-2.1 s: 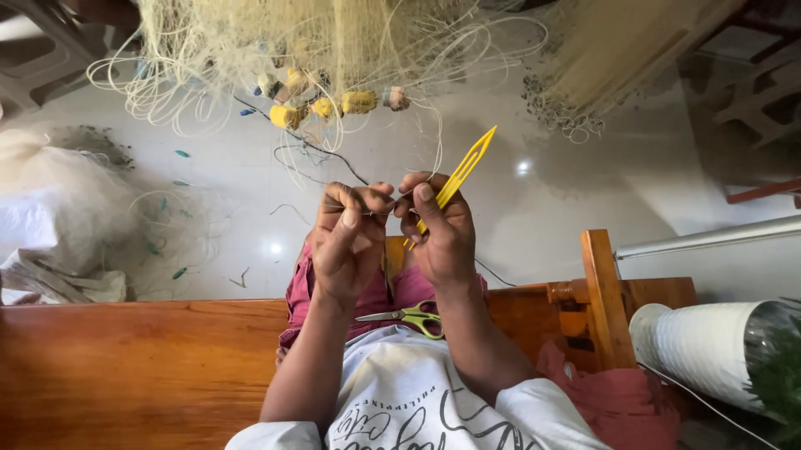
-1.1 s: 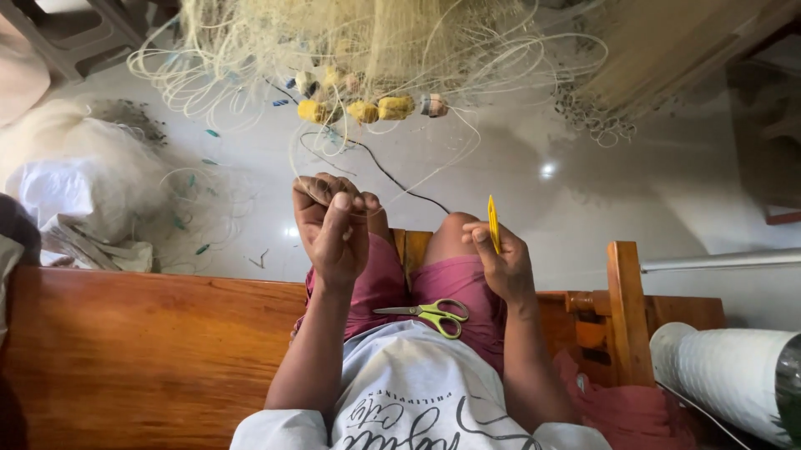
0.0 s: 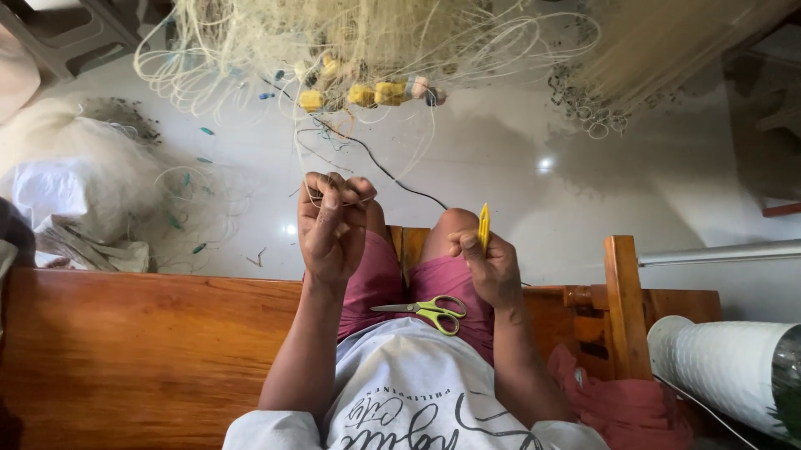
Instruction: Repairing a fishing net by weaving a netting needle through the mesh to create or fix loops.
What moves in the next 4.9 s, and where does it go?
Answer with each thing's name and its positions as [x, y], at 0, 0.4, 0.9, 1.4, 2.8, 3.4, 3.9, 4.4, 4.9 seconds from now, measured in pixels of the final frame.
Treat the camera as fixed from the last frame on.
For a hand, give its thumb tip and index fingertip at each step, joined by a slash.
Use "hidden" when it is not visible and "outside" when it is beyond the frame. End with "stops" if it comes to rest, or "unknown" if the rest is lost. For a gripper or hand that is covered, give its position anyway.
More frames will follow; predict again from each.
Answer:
yellow netting needle: [484, 229] [471, 235] [462, 247] [482, 238] [455, 161] [573, 236] [681, 276] [474, 256] [442, 308]
pale nylon fishing net line: [338, 200] [327, 196] [352, 185] [407, 187] [423, 201] [378, 200] [353, 206] [341, 210] [347, 216]
left hand: [331, 195]/[331, 197] [330, 193]/[316, 193] [376, 190]/[358, 157] [401, 187]/[409, 179] [438, 212]/[441, 197] [379, 211]/[392, 208] [345, 213]/[355, 215] [332, 216]/[340, 214] [368, 231]/[345, 221]
right hand: [465, 235]/[450, 239] [451, 246]/[438, 249] [442, 255]/[430, 256] [485, 253]/[444, 260] [439, 167]/[459, 140] [586, 258]/[574, 231] [658, 293]/[659, 270] [458, 271]/[450, 259] [440, 353]/[416, 307]

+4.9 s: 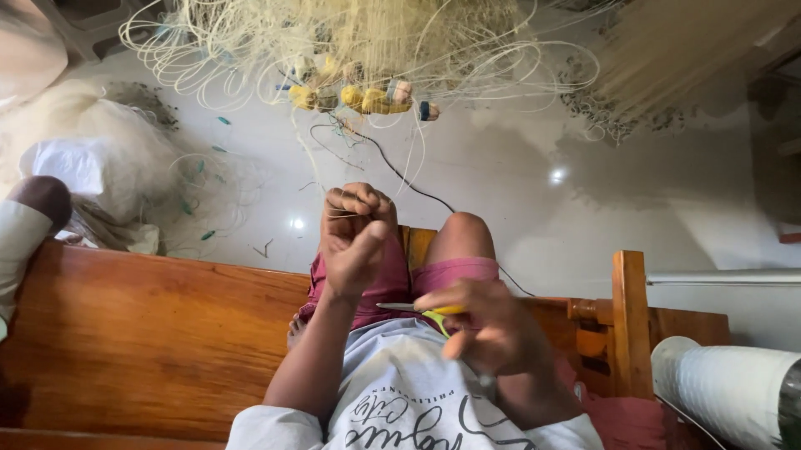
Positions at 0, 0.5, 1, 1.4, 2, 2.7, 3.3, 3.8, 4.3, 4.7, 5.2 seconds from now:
yellow netting needle: [448, 307] [410, 199] [513, 317] [458, 234] [418, 287] [483, 308] [435, 180] [380, 177] [605, 217] [448, 275] [436, 198]
pale nylon fishing net line: [359, 210] [368, 219] [391, 193] [379, 202] [369, 219] [358, 221] [335, 193] [360, 181] [356, 170] [367, 191] [360, 195]
left hand: [379, 225]/[357, 215] [387, 230]/[362, 215] [394, 201]/[389, 194] [385, 206]/[376, 198] [368, 224]/[368, 214] [366, 226]/[361, 228] [348, 185]/[337, 207] [366, 183]/[360, 184] [359, 176]/[350, 183] [400, 179]/[363, 193] [358, 193]/[333, 194]
right hand: [444, 352]/[422, 304] [431, 202]/[426, 189] [480, 332]/[509, 321] [437, 247]/[435, 225] [403, 287]/[390, 282] [432, 305]/[424, 302] [420, 192]/[416, 170] [382, 210]/[393, 152] [591, 242]/[574, 237] [430, 282]/[417, 277] [458, 209]/[439, 192]

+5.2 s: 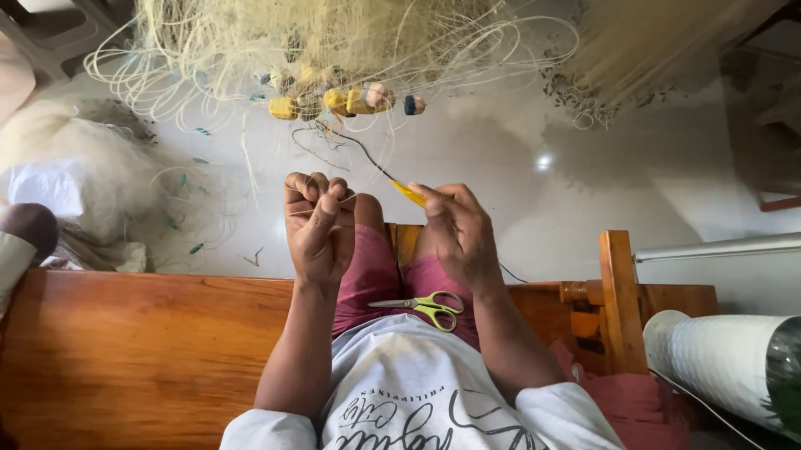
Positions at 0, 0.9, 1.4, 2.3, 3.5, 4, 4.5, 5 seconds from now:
yellow netting needle: [412, 195] [381, 155] [610, 238] [413, 219] [536, 346] [464, 296] [438, 299] [419, 289]
pale nylon fishing net line: [335, 198] [359, 200] [333, 182] [337, 202] [347, 196] [329, 197] [327, 207] [327, 221]
left hand: [333, 196]/[308, 199] [379, 202]/[346, 196] [337, 186]/[339, 179] [371, 212]/[322, 200] [358, 209]/[337, 201] [333, 203]/[321, 195] [332, 210]/[321, 202] [334, 226]/[323, 222]
right hand: [434, 205]/[414, 189] [368, 167]/[396, 124] [615, 256]/[603, 225] [424, 236]/[412, 223] [517, 363]/[549, 345] [463, 309]/[451, 287] [441, 306]/[425, 296] [426, 293]/[407, 286]

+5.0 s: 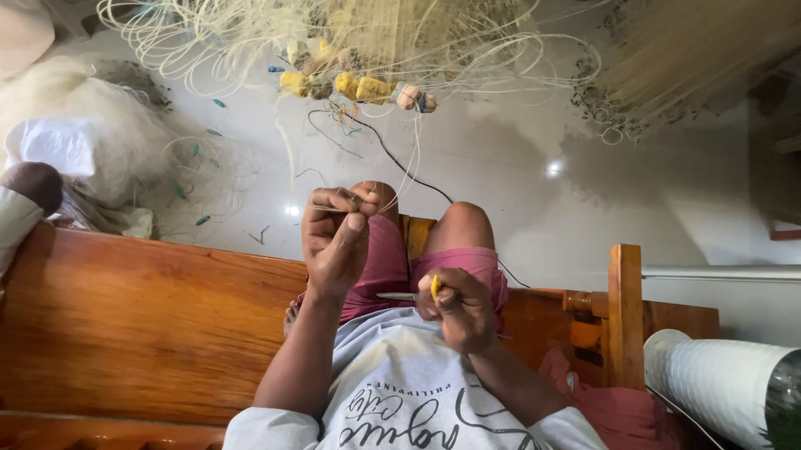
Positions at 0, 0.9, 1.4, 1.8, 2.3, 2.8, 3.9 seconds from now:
yellow netting needle: [436, 288] [476, 150] [391, 163] [674, 317] [460, 266] [430, 193] [592, 325]
pale nylon fishing net line: [350, 210] [341, 161] [379, 151] [392, 156] [383, 170] [380, 171] [388, 166]
left hand: [357, 216]/[347, 210] [339, 156]/[336, 164] [380, 156]/[378, 158] [396, 161]/[387, 168] [415, 167]/[378, 169] [388, 175]/[370, 170] [397, 175]/[389, 144]
right hand: [443, 293]/[423, 284] [449, 160]/[440, 144] [403, 171]/[398, 131] [674, 340]/[675, 306] [464, 277]/[454, 271] [444, 204]/[427, 196] [614, 348]/[607, 320]

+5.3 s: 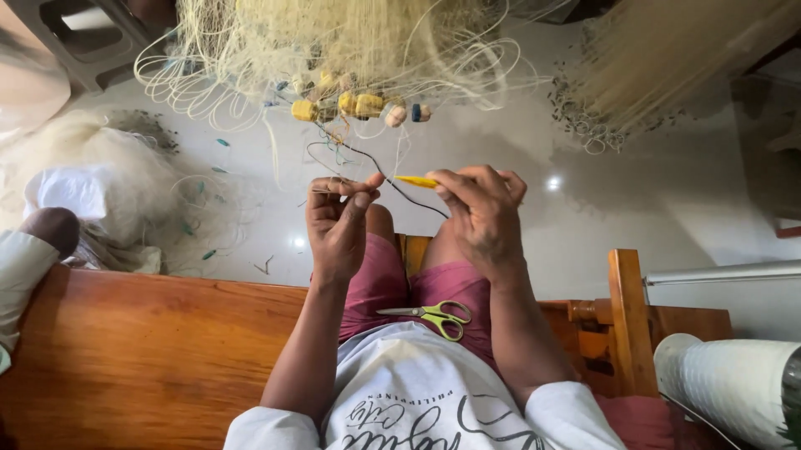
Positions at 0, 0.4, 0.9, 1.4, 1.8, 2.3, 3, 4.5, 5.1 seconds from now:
yellow netting needle: [422, 183] [400, 182] [430, 201] [464, 306] [415, 339] [441, 262] [410, 230] [443, 307] [440, 302]
pale nylon fishing net line: [357, 189] [358, 202] [398, 193] [385, 177] [383, 180] [370, 196] [374, 215] [382, 203] [384, 211]
left hand: [363, 196]/[348, 194] [365, 208]/[347, 203] [419, 199]/[403, 196] [391, 183]/[365, 182] [389, 191]/[369, 182] [376, 217]/[358, 194] [376, 218]/[374, 217] [386, 209]/[369, 207] [391, 216]/[380, 193]
right hand: [442, 189]/[433, 173] [416, 180]/[409, 168] [431, 199]/[430, 192] [456, 310]/[458, 291] [425, 325]/[413, 317] [451, 271]/[445, 276] [423, 237]/[419, 222] [440, 319]/[429, 301] [437, 308]/[425, 324]

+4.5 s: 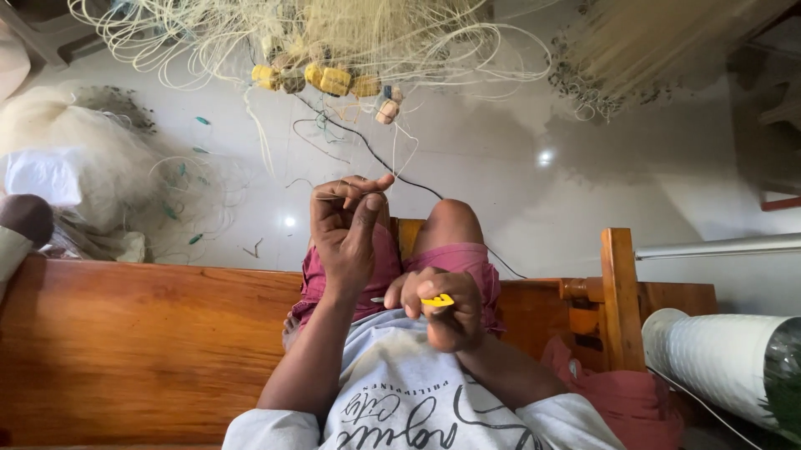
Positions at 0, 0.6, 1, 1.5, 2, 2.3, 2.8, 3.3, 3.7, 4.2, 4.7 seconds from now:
yellow netting needle: [437, 301] [434, 297] [410, 394] [469, 182] [400, 166] [409, 197] [519, 281] [436, 348] [471, 156] [400, 185] [527, 319]
pale nylon fishing net line: [369, 191] [372, 199] [376, 202] [349, 174] [374, 169] [399, 168] [393, 185] [384, 191] [364, 181] [397, 167] [404, 165]
left hand: [375, 198]/[356, 196] [380, 204]/[367, 180] [374, 216]/[364, 208] [350, 171]/[351, 189] [372, 166]/[371, 170] [402, 165]/[410, 180] [411, 182]/[395, 192] [414, 197]/[390, 193] [361, 174]/[367, 191] [405, 180]/[405, 182] [415, 162]/[404, 173]
right hand: [434, 314]/[422, 295] [430, 304]/[418, 319] [425, 373]/[402, 368] [447, 195]/[432, 186] [413, 192]/[419, 145] [417, 195]/[411, 183] [506, 294]/[497, 277] [444, 341]/[428, 337] [464, 156]/[426, 161] [413, 187]/[406, 163] [509, 318]/[508, 302]

